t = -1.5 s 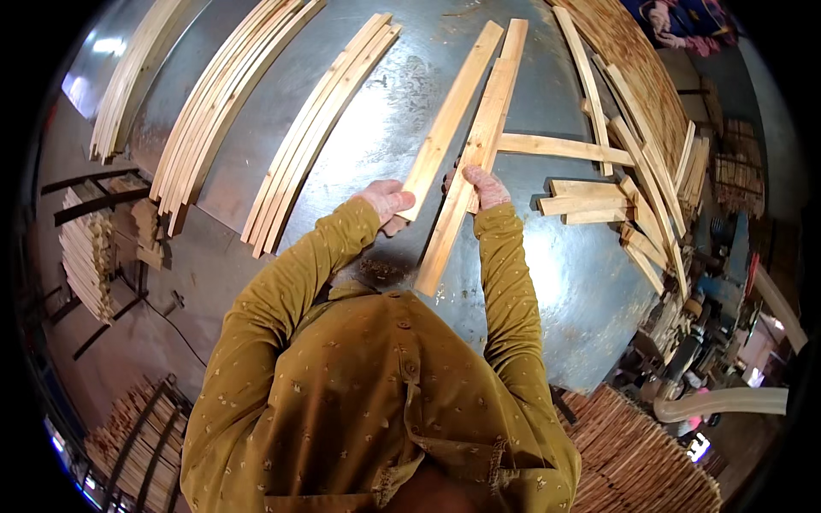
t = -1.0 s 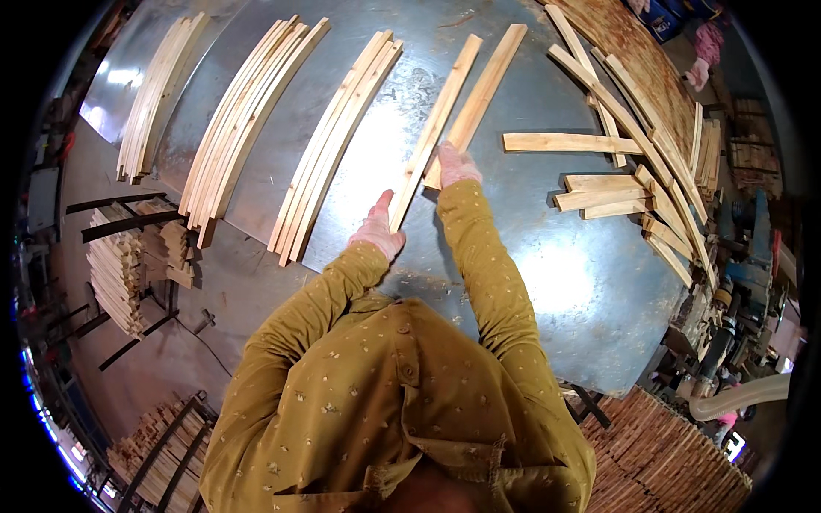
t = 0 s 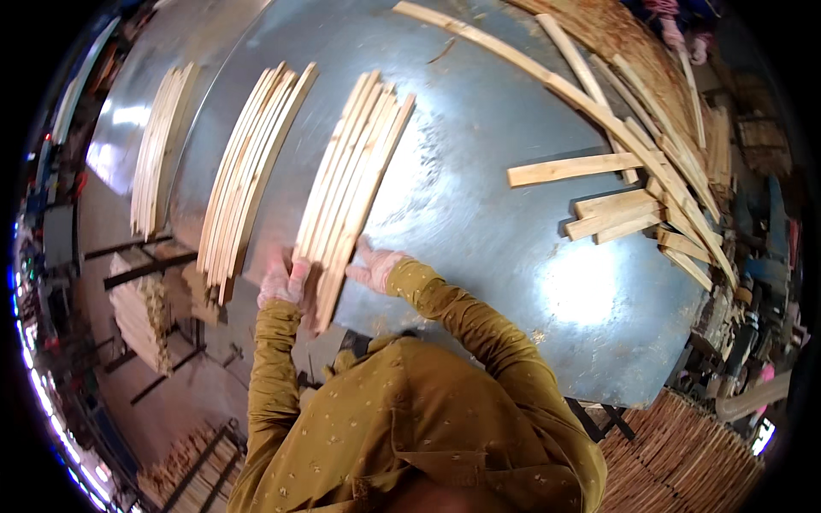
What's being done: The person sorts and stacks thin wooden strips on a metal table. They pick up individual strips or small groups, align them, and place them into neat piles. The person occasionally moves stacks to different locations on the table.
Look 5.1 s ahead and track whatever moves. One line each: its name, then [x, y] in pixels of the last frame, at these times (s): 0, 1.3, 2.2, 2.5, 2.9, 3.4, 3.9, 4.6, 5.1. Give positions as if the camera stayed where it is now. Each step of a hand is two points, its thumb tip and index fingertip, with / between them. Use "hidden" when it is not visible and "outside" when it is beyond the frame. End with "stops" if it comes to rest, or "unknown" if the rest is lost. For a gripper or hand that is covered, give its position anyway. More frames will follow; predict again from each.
long wooden strip: [597, 113] [547, 194] [611, 177] [562, 173] [545, 139] [535, 172] [539, 195] [511, 192] [531, 173]
wooden strip: hidden [464, 165] [505, 189] [479, 187] [458, 174] [485, 179] [475, 183] [442, 175] [445, 163]
wooden strip: [586, 167] [586, 167] [524, 69] [480, 129] [466, 160] [500, 178] [485, 184] [455, 178] [459, 169]
pair of wooden strips: hidden hidden [591, 80] [591, 80] [577, 76] [527, 169] [513, 189] [479, 184] [486, 174]
wooden strip: hidden hidden [639, 201] [639, 201] [639, 201] [639, 201] [639, 201] [581, 164] [500, 179]
left hand: [316, 263]/[296, 249] [475, 208]/[469, 210] [515, 228]/[510, 204] [487, 227]/[485, 207] [475, 226]/[480, 220] [481, 201]/[463, 211] [488, 208]/[475, 208] [437, 235]/[406, 204] [440, 258]/[393, 206]
right hand: [349, 269]/[368, 239] [500, 211]/[505, 213] [500, 99]/[512, 108] [481, 175]/[488, 176] [597, 128]/[609, 115] [492, 232]/[489, 217] [456, 271]/[490, 236] [578, 242]/[589, 224] [506, 150]/[507, 149]

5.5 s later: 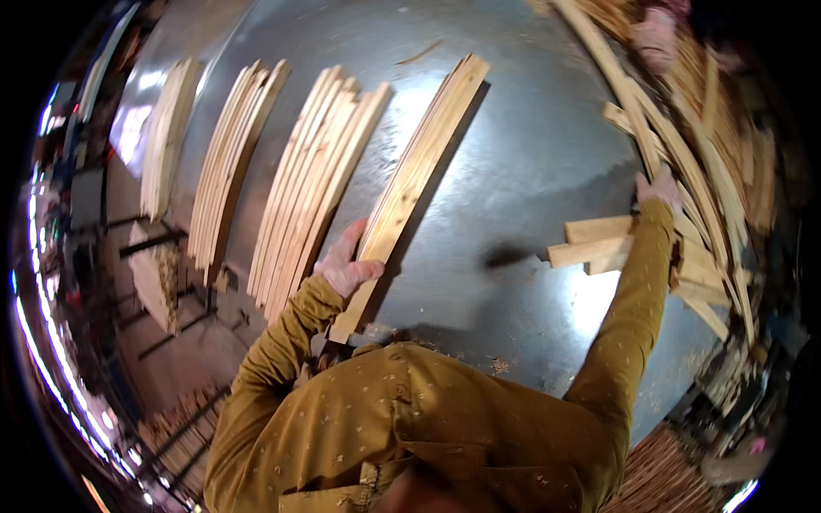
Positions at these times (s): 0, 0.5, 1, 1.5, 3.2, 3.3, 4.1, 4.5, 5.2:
stack of long wooden strips: [228, 164] [228, 164] [228, 164] [250, 176] [128, 245] [123, 253] [161, 290] stops
long wooden strip: [404, 192] [253, 157] [253, 171] hidden hidden hidden hidden hidden hidden
wooden strip: [398, 190] [245, 158] [246, 170] hidden hidden hidden hidden hidden hidden
wooden strip: [408, 192] [259, 156] [259, 171] hidden hidden hidden hidden hidden hidden
pair of wooden strips: [410, 195] [249, 164] [240, 180] hidden hidden hidden hidden hidden hidden
wooden strip: [413, 199] [250, 165] [243, 182] hidden hidden hidden hidden hidden hidden
wooden strip: [618, 83] [524, 116] [453, 125] [255, 191] hidden hidden hidden hidden hidden
wooden strip: hidden hidden hidden hidden hidden hidden [174, 274] [173, 276] [160, 258]
left hand: [384, 269]/[368, 220] [256, 236]/[223, 209] [254, 229]/[219, 213] [190, 222]/[174, 220] [139, 301]/[131, 284] [135, 308]/[127, 296] [171, 308]/[169, 310] [167, 310]/[167, 312] [166, 303]/[167, 308]
right hand: [642, 175]/[665, 168] [524, 229]/[537, 212] [444, 244]/[476, 216] [315, 104]/[338, 89] [134, 289]/[126, 250] [130, 292]/[121, 255] [157, 302]/[157, 287] [156, 303]/[156, 284] [145, 289]/[144, 284]

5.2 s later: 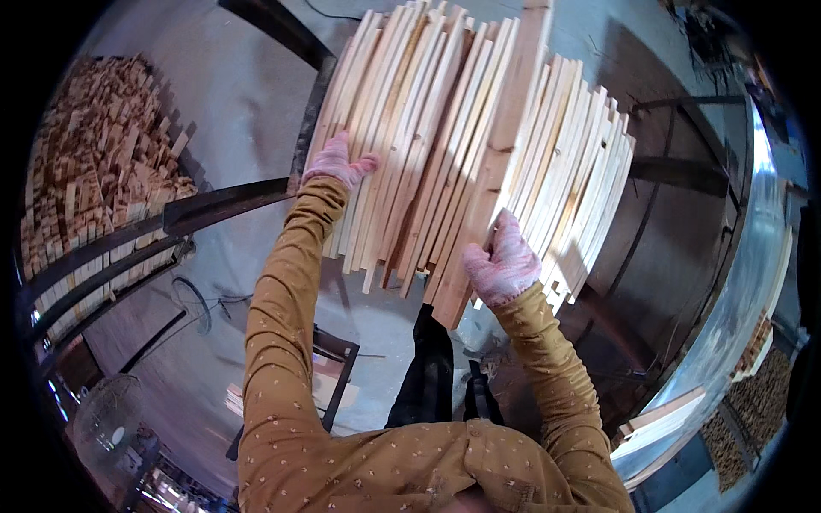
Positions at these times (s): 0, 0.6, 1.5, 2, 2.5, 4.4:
stack of wooden strips: [558, 510] [558, 510] [558, 510] [558, 510] [558, 510] [584, 494]
wooden strip: [498, 160] [456, 160] [456, 160] hidden hidden hidden
wooden strip: [331, 122] [301, 113] [329, 118] hidden hidden hidden
left hand: [364, 157]/[337, 136] [314, 140]/[303, 131] [339, 125]/[335, 134] [352, 129]/[340, 113] [542, 431]/[549, 418] [589, 496]/[603, 475]
right hand: [471, 247]/[485, 234] [361, 286]/[361, 257] [447, 371]/[457, 345] [469, 375]/[483, 351] [523, 496]/[527, 498] [580, 504]/[582, 489]

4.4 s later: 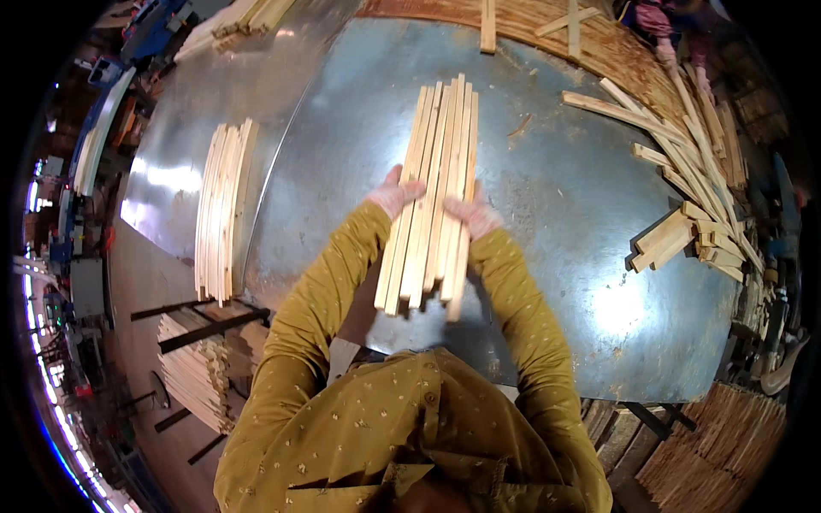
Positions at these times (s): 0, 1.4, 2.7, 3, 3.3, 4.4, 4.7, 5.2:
stack of wooden strips: [434, 195] [206, 213] [194, 213] stops
long wooden strip: hidden hidden [119, 318] [170, 407] [177, 416] [205, 412] [175, 412] hidden
left hand: [426, 184]/[401, 167] [198, 242]/[180, 231] [131, 331]/[122, 329] [181, 410]/[178, 415] [191, 421]/[191, 426] [213, 419]/[217, 422] [186, 394]/[183, 391] [302, 394]/[308, 382]
right hand: [443, 201]/[467, 180] [207, 238]/[224, 229] [206, 217]/[220, 210] [207, 210]/[218, 205] [219, 231]/[230, 209] [235, 368]/[239, 353] [240, 373]/[242, 357] [360, 410]/[379, 396]

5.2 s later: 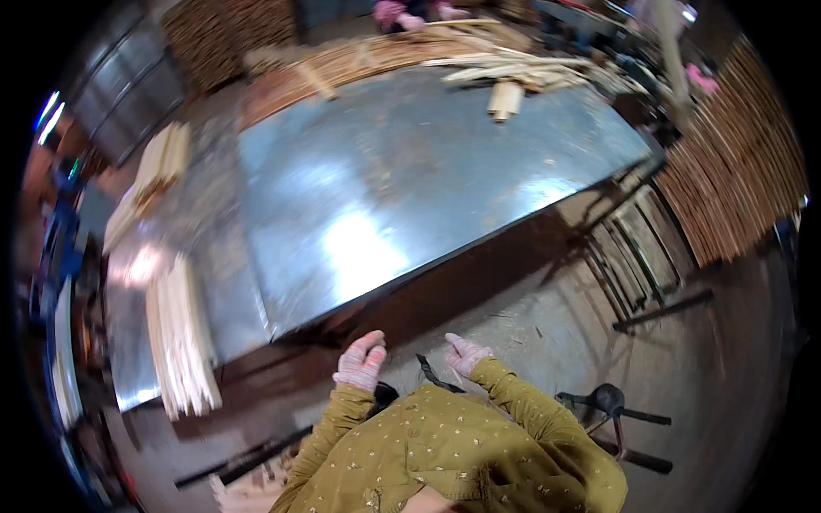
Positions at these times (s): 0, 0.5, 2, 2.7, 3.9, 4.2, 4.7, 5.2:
loose bunch of wooden strips: [520, 71] [520, 71] [532, 113] [473, 141] [469, 130] stops
long wooden strip: hidden hidden hidden hidden [414, 129] [439, 164] [354, 185] [398, 210]
wooden strip: hidden hidden hidden [494, 98] [490, 89] [483, 80] [474, 68] [397, 190]
left hand: [381, 350]/[378, 336] [444, 154]/[439, 148] [539, 110]/[510, 107] [469, 165]/[444, 154] [446, 150]/[420, 138] [390, 210]/[380, 204] [357, 185]/[340, 189] [399, 227]/[384, 225]
right hand: [446, 358]/[450, 338] [537, 230]/[542, 218] [548, 107]/[549, 108] [498, 132]/[504, 125] [421, 145]/[412, 147] [470, 112]/[475, 103] [498, 91]/[497, 87] [386, 136]/[374, 135]

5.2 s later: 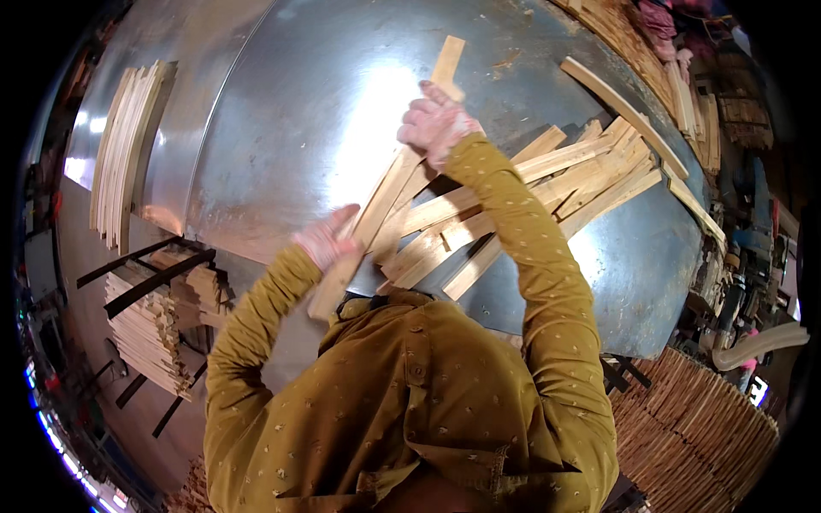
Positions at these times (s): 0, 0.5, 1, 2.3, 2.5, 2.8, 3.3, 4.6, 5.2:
wooden strip: [430, 109] [392, 149] [411, 136] [422, 168] [382, 155] [344, 135] [379, 156] stops
long wooden strip: [372, 218] [234, 166] [235, 187] stops
wooden strip: [389, 199] [242, 164] [244, 189] stops
wooden strip: [507, 180] [507, 180] [507, 180] [407, 163] [368, 147] [336, 134] [370, 149] stops
pair of wooden strips: hidden hidden hidden hidden [491, 177] [491, 177] [490, 155] [337, 127] [352, 143]
wooden strip: hidden hidden hidden hidden [572, 161] [566, 170] [582, 157] [358, 122] [365, 148]
wooden strip: hidden hidden hidden hidden hidden hidden [607, 170] [607, 170] [575, 153]
left hand: [357, 239]/[350, 207] [246, 222]/[222, 205] [392, 224]/[418, 232] [389, 257]/[402, 245] [357, 244]/[344, 228] [312, 231]/[279, 209] [446, 230]/[437, 201] [349, 229]/[308, 196] [417, 263]/[399, 211]
right hand: [453, 94]/[438, 79] [367, 190]/[404, 157] [415, 174]/[397, 149] [448, 120]/[486, 116] [463, 187]/[524, 173] [499, 210]/[551, 200] [550, 236]/[579, 219] [356, 192]/[388, 164] [541, 188]/[575, 193]

